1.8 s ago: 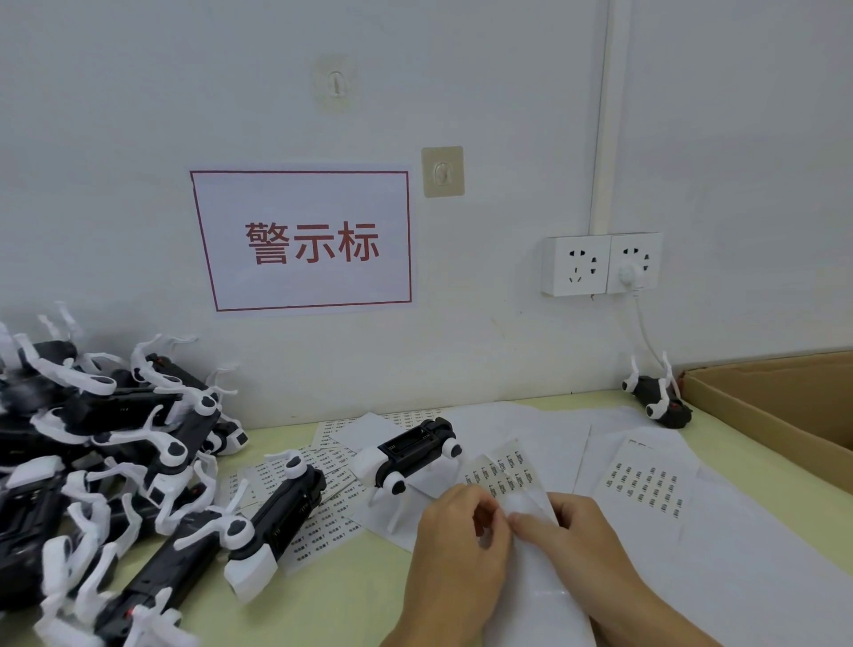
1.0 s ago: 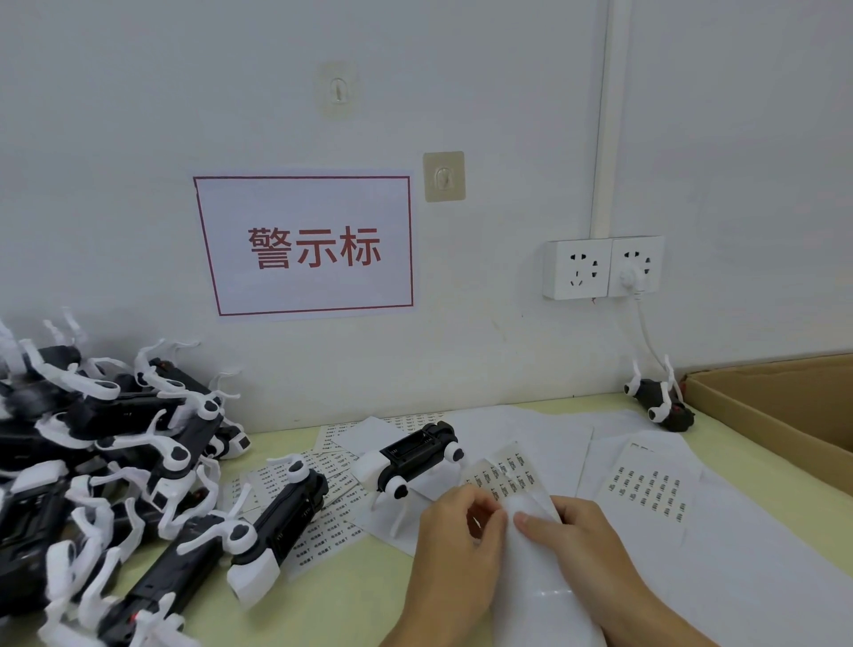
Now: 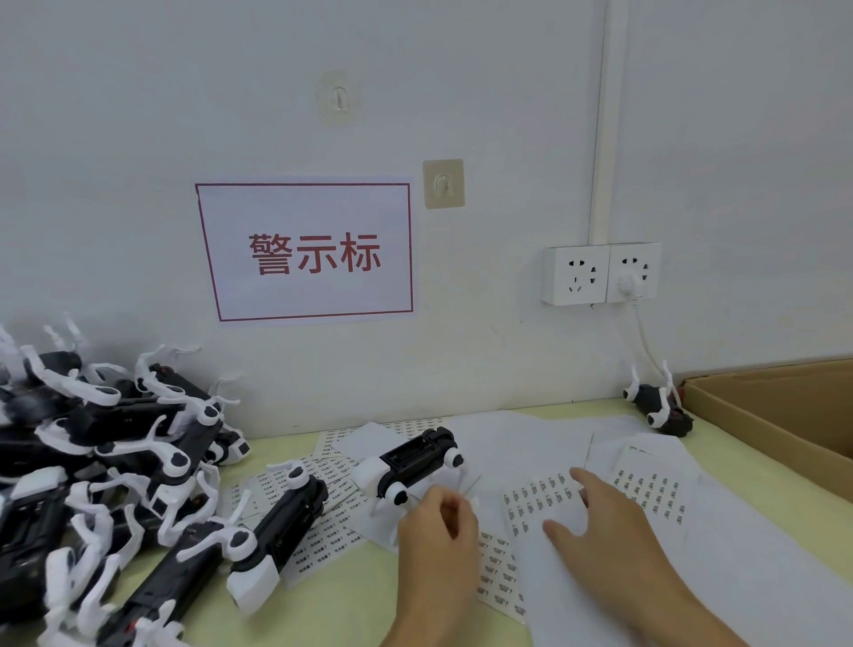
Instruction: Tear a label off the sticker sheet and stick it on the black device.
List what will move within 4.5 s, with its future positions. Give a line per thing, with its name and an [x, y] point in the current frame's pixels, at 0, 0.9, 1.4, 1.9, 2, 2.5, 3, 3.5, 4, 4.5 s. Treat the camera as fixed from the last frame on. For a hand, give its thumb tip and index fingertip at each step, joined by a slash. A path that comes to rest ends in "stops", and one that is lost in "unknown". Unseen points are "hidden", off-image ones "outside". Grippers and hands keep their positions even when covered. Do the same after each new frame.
small white label: hidden hidden [496, 512] [504, 519] [504, 520] [493, 495] [493, 506] [504, 522] [517, 512] [523, 501]
left hand: [462, 497]/[475, 513] [473, 498]/[492, 517] [488, 511]/[499, 519] [496, 522]/[510, 529] [495, 524]/[511, 523] [486, 509]/[497, 510] [486, 512]/[489, 523] [496, 522]/[498, 538] [495, 515]/[501, 528] [501, 513]/[498, 541]
right hand: [544, 510]/[571, 456] [489, 548]/[451, 507] [515, 530]/[498, 529] [505, 526]/[506, 538] [507, 524]/[507, 539] [508, 513]/[489, 503] [517, 514]/[501, 516] [504, 526]/[507, 539] [519, 517]/[519, 531] [525, 507]/[523, 522]

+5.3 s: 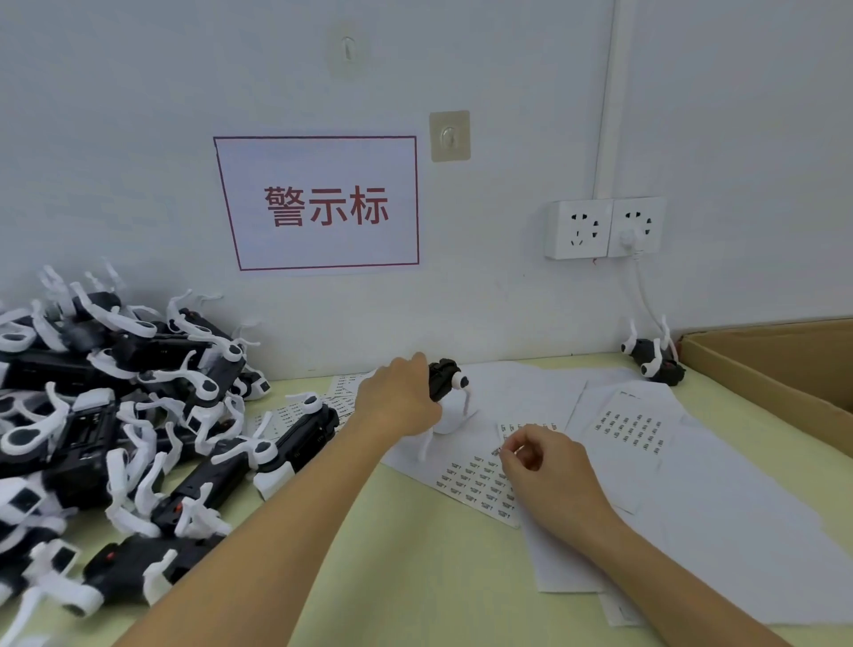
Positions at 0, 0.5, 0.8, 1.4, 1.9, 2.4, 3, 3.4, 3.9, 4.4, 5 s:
black robot dog device with white legs: [429, 384] [422, 442] stops
small white label: [497, 451] [496, 456] [487, 459] [439, 394] [434, 415] [434, 415] [432, 416] [431, 416] [428, 415] hidden hidden
left hand: [428, 398]/[417, 381] [450, 438]/[431, 377] [448, 437]/[432, 381] [452, 441]/[434, 379] [450, 439]/[434, 379] [450, 435]/[433, 376] [436, 425]/[433, 375] stops
right hand: [505, 451]/[501, 462] [503, 457]/[500, 468] [495, 462]/[490, 473] [435, 386]/[437, 393] [430, 407]/[433, 413] [430, 406]/[432, 412] [429, 408]/[431, 412] [427, 407]/[429, 414] [427, 409]/[430, 415] [427, 407]/[428, 416] [435, 405]/[438, 410]

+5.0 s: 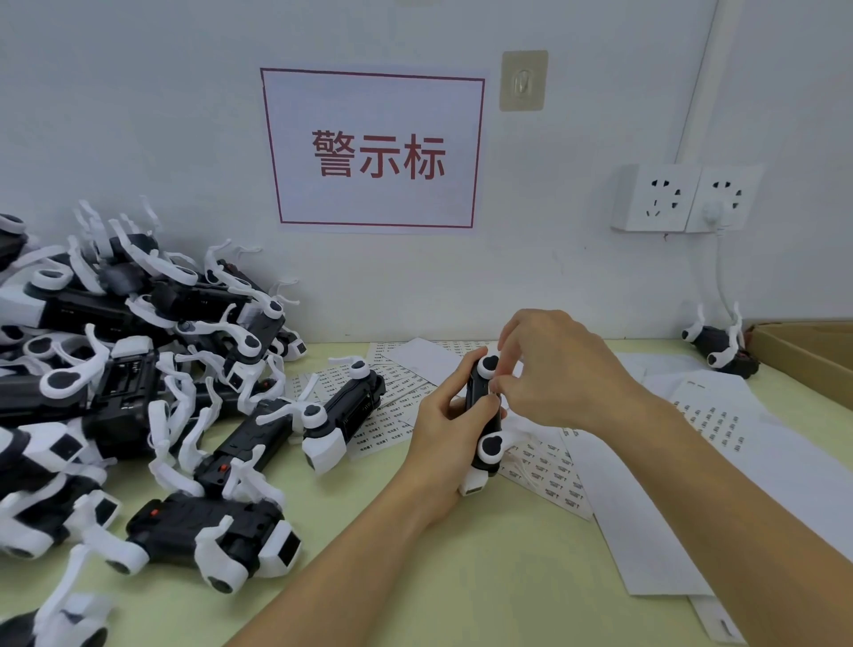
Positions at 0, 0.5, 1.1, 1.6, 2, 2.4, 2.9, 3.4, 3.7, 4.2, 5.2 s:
black robot dog device with white legs: [484, 419] [484, 418] [485, 420] [481, 421] [477, 418] [475, 418] [477, 416] [495, 411] [495, 360] [514, 391] outside
small white label: hidden hidden [495, 389] [491, 390] [487, 390] [483, 389] [484, 386] [504, 366] [516, 353] [645, 367] outside
left hand: [501, 399]/[497, 348] [504, 398]/[497, 348] [501, 402]/[500, 348] [498, 405]/[499, 351] [490, 383]/[492, 346] [483, 398]/[498, 351] [476, 397]/[479, 347] [498, 393]/[501, 367] [493, 364]/[479, 376] [493, 369]/[485, 374] [666, 422]/[665, 427]
right hand: [499, 380]/[502, 385] [505, 379]/[508, 379] [501, 380]/[499, 381] [488, 384]/[497, 386] [490, 388]/[491, 393] [479, 387]/[494, 391] [498, 345]/[504, 355] [487, 356]/[479, 350] [514, 304]/[508, 321] [521, 397]/[513, 402] outside

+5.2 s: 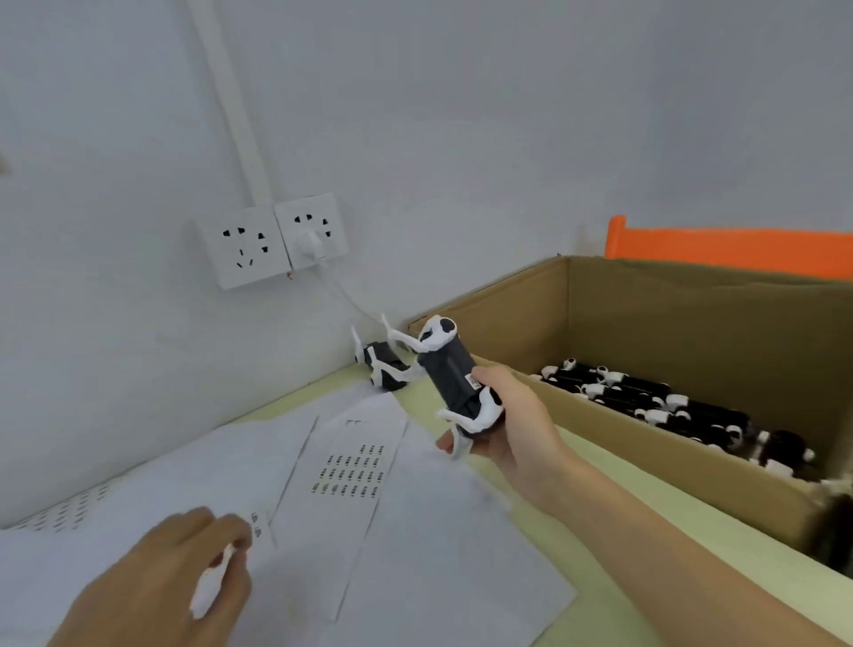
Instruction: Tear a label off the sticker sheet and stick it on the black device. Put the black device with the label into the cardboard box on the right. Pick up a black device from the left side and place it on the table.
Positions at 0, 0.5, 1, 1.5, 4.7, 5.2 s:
black robot dog device with white legs: [457, 379] [683, 299] [557, 245] [541, 351] hidden hidden
left hand: [237, 554]/[252, 550] [552, 424]/[578, 383] [556, 420]/[570, 408] [563, 429]/[566, 423] unknown
right hand: [464, 377]/[448, 396] [673, 306]/[662, 298] [550, 252]/[556, 239] [541, 357]/[554, 350] outside outside

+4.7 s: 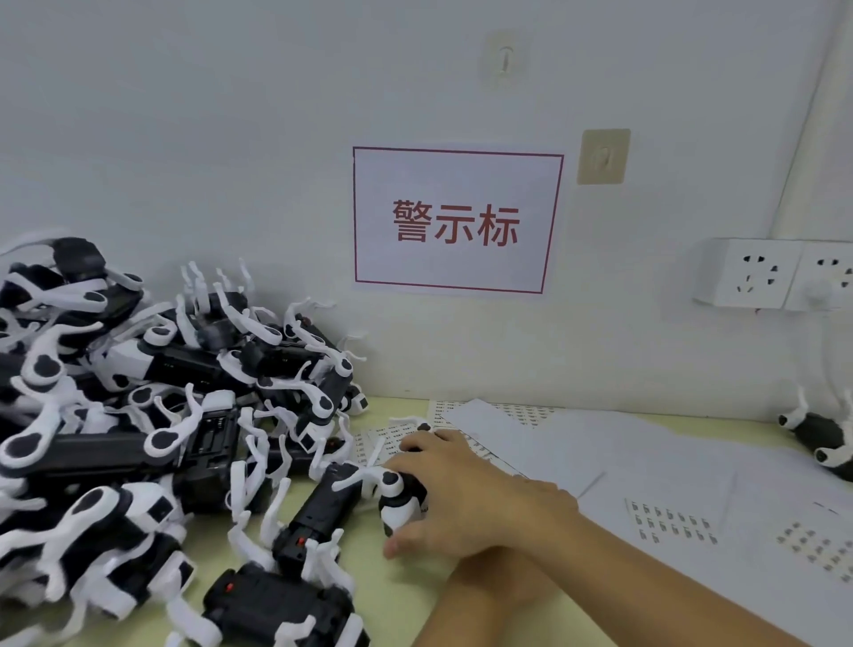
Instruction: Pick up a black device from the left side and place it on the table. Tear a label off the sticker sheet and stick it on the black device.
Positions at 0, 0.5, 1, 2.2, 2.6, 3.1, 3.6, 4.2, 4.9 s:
long white sticker sheet: [686, 567] [686, 567] [686, 567] [686, 567] [686, 567] [686, 567] [686, 567] [718, 629] [731, 616]
black robot dog device with white legs: [407, 487] [557, 432] [577, 444] [530, 442] [492, 444] [483, 449] stops
right hand: [379, 552]/[383, 489] [606, 400]/[563, 402] [655, 438]/[600, 454] [671, 587]/[645, 524] [672, 591]/[646, 526] [677, 587]/[664, 522] [690, 570]/[696, 495] [694, 571]/[688, 500] [722, 540]/[706, 548]

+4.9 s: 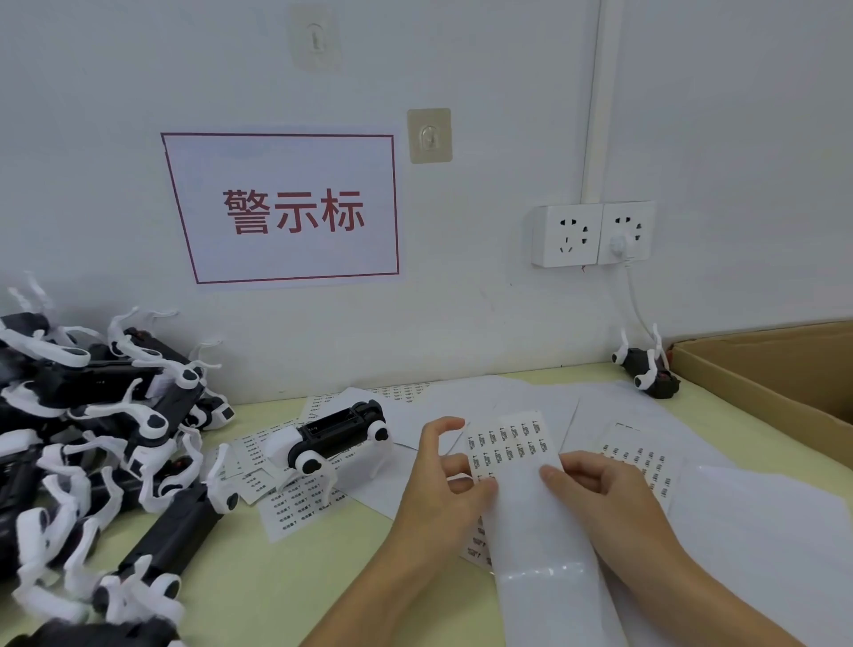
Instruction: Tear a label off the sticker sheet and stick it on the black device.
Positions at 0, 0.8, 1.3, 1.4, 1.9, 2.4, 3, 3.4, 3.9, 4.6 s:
long white sticker sheet: [533, 534] [563, 539] [552, 548] [552, 547] [554, 547] [556, 550] [557, 547] [554, 548] [551, 547] [547, 547]
left hand: [489, 479]/[471, 423] [544, 456]/[548, 457] [530, 468]/[545, 470] [528, 466]/[544, 472] [538, 468]/[545, 463] [539, 471]/[547, 470] [538, 469]/[547, 465] [534, 465]/[547, 469] [528, 466]/[543, 469] [512, 460]/[525, 471]
right hand: [540, 470]/[528, 480] [546, 469]/[543, 469] [537, 479]/[523, 481] [535, 477]/[525, 482] [544, 476]/[534, 478] [541, 478]/[530, 485] [547, 469]/[536, 475] [544, 477]/[529, 480] [542, 473]/[531, 476] [547, 475]/[539, 480]

